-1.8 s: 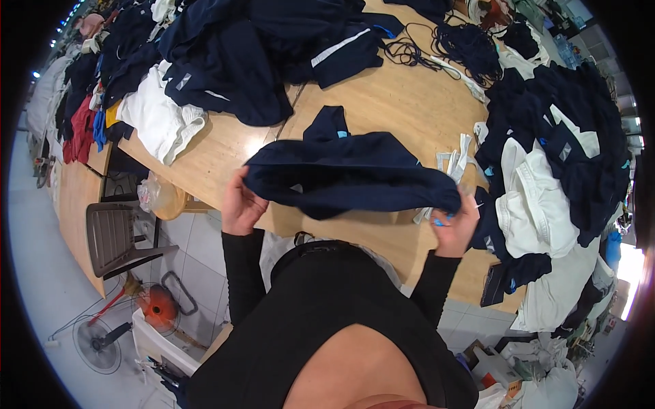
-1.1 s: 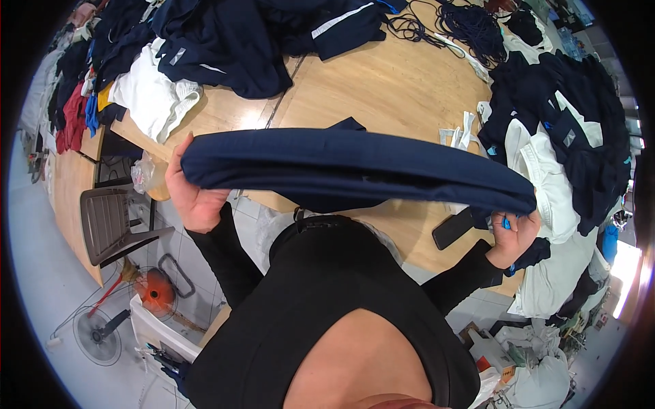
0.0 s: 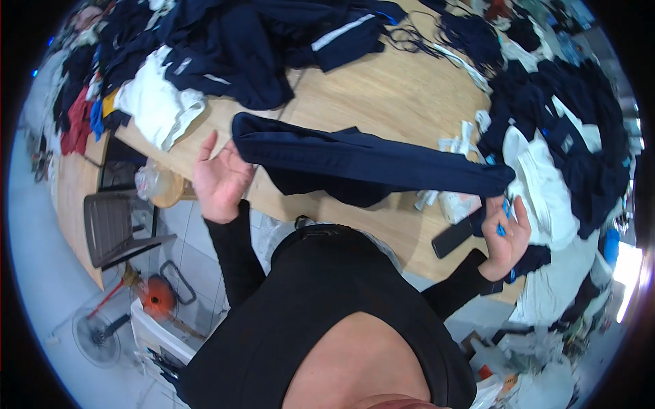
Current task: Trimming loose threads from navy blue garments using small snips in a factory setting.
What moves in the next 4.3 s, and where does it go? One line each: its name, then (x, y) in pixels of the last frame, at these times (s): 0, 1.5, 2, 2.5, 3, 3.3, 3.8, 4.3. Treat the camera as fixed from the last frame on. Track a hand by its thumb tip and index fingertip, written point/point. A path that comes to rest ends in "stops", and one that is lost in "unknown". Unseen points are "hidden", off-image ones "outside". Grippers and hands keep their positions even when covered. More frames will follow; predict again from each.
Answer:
navy shorts with light blue trim: (353, 164) (346, 168) (366, 116) (335, 121) (335, 135) (326, 145) (322, 152) (327, 160)
blue-handled thread snips: (505, 216) (373, 176) (519, 144) (418, 229) (458, 218) (460, 203) (451, 213) hidden
left hand: (211, 132)/(242, 120) (289, 164)/(293, 151) (222, 87)/(232, 59) (261, 174)/(256, 155) (353, 137)/(354, 131) (325, 151)/(322, 139) (355, 224)/(358, 219) (360, 174)/(346, 160)
right hand: (519, 198)/(512, 197) (355, 176)/(368, 167) (503, 122)/(507, 126) (409, 223)/(408, 217) (448, 203)/(449, 199) (451, 190)/(450, 188) (444, 198)/(443, 197) (374, 202)/(386, 201)

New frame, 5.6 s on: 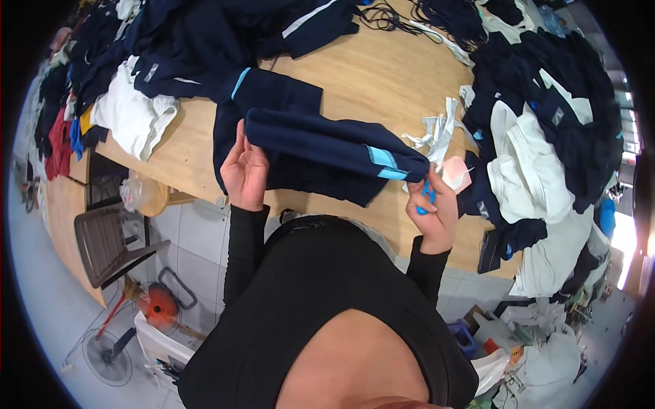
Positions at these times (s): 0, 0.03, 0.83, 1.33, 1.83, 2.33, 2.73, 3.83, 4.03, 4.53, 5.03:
navy shorts with light blue trim: (312, 141) (315, 141) (300, 153) (300, 146) (296, 141) (286, 148) (289, 143) (299, 147) (296, 145) (297, 149) (327, 146)
blue-handled thread snips: (427, 194) (428, 196) (431, 196) (437, 161) (427, 165) (423, 164) (433, 175) (428, 185) (429, 181) (439, 183) (452, 187)
left hand: (237, 138)/(244, 116) (237, 138)/(243, 117) (295, 135)/(303, 118) (302, 153)/(314, 145) (240, 121)/(245, 102) (237, 122)/(237, 101) (248, 121)/(253, 101) (279, 124)/(285, 107) (292, 124)/(299, 108) (262, 126)/(265, 113) (237, 116)/(271, 107)
right hand: (436, 166)/(430, 166) (434, 166)/(429, 166) (448, 153)/(440, 152) (423, 153)/(419, 154) (409, 163)/(411, 164) (410, 165)/(412, 165) (429, 157)/(425, 152) (438, 150)/(432, 142) (439, 145)/(433, 137) (455, 162)/(451, 149) (449, 173)/(447, 153)

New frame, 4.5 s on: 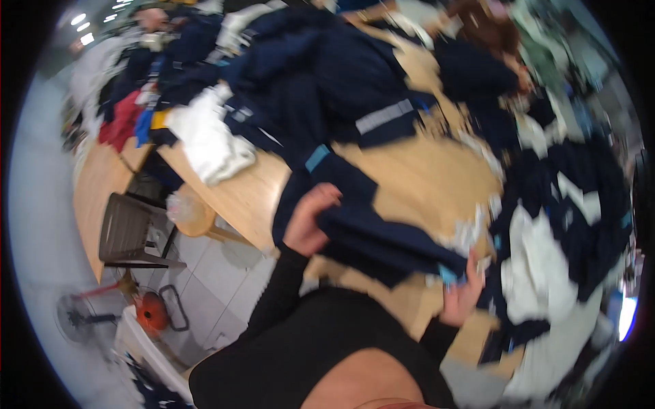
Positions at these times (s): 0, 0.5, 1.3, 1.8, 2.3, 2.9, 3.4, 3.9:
navy shorts with light blue trim: (353, 227) (378, 230) (353, 209) (345, 221) (380, 219) (390, 236) (389, 218) (391, 218)
blue-handled thread snips: (456, 277) (466, 279) (475, 275) (536, 365) (536, 296) (496, 296) (474, 272) (437, 215)
left hand: (332, 200)/(337, 191) (315, 186)/(344, 188) (371, 224)/(403, 236) (328, 158)/(316, 150) (316, 187)/(321, 170) (353, 233)/(353, 220) (352, 199)/(354, 196) (355, 215)/(358, 206)
right hand: (472, 260)/(471, 249) (465, 267)/(467, 252) (473, 269)/(475, 255) (549, 366)/(556, 362) (544, 282)/(547, 275) (486, 273)/(495, 265) (463, 258)/(461, 257) (434, 213)/(436, 211)

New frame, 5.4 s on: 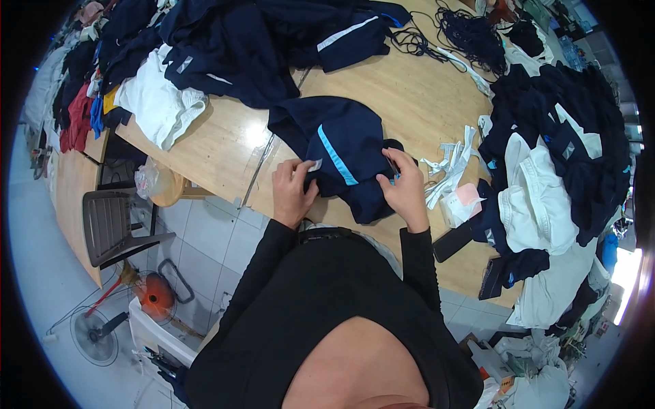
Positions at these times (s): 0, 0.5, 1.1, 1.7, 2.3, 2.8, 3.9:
navy shorts with light blue trim: (340, 151) (346, 159) (350, 172) (349, 158) (366, 173) (361, 159) (361, 153)
blue-handled thread snips: (394, 171) (421, 177) (460, 189) (442, 203) (459, 188) (445, 180) (430, 214)
left hand: (313, 183)/(314, 163) (295, 161)/(301, 155) (238, 154)/(255, 158) (275, 157)/(283, 125) (385, 200)/(389, 193) (387, 199)/(367, 203) (358, 165)/(371, 144)
right hand: (381, 176)/(387, 152) (416, 158)/(416, 157) (449, 177)/(445, 175) (448, 177)/(441, 162) (443, 173)/(430, 165) (431, 169)/(419, 160) (405, 201)/(400, 181)

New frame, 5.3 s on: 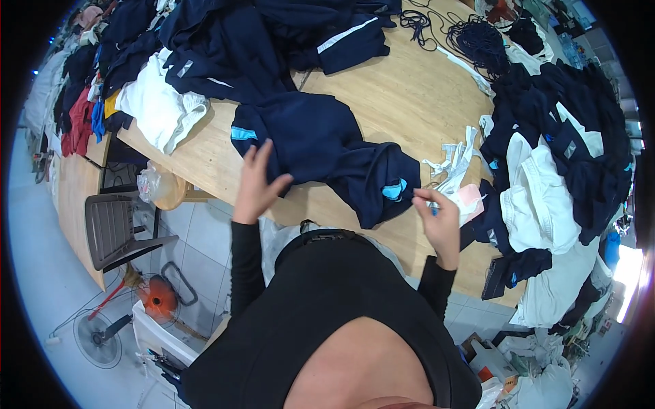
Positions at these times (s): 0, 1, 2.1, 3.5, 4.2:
navy shorts with light blue trim: (325, 151) (316, 153) (355, 165) (355, 148) (337, 144)
left hand: (286, 175)/(268, 141) (311, 393)/(391, 400) (338, 192)/(341, 172) (300, 154)/(306, 150) (332, 168)/(325, 163)
right hand: (419, 199)/(421, 192) (424, 212)/(432, 207) (378, 191)/(391, 173) (403, 230)/(412, 208) (414, 230)/(423, 216)

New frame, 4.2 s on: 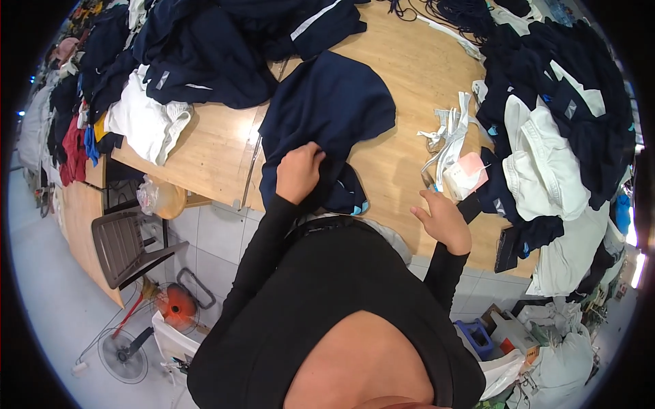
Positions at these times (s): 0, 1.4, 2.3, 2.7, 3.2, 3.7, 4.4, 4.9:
navy shorts with light blue trim: (322, 128) (336, 161) (333, 174) (361, 170) (350, 148) (349, 151) (339, 149) (344, 147)
left hand: (325, 153)/(317, 148) (278, 157)/(242, 105) (302, 198)/(285, 113) (336, 221)/(329, 130) (313, 176)/(305, 178) (328, 145)/(349, 142) (317, 156)/(349, 141) (342, 174)/(356, 167)
right hand: (417, 208)/(425, 192) (444, 147)/(426, 138) (371, 178)/(373, 175) (367, 171)/(364, 150) (390, 187)/(392, 172) (363, 199)/(356, 195) (367, 183)/(365, 170) (368, 197)/(368, 199)

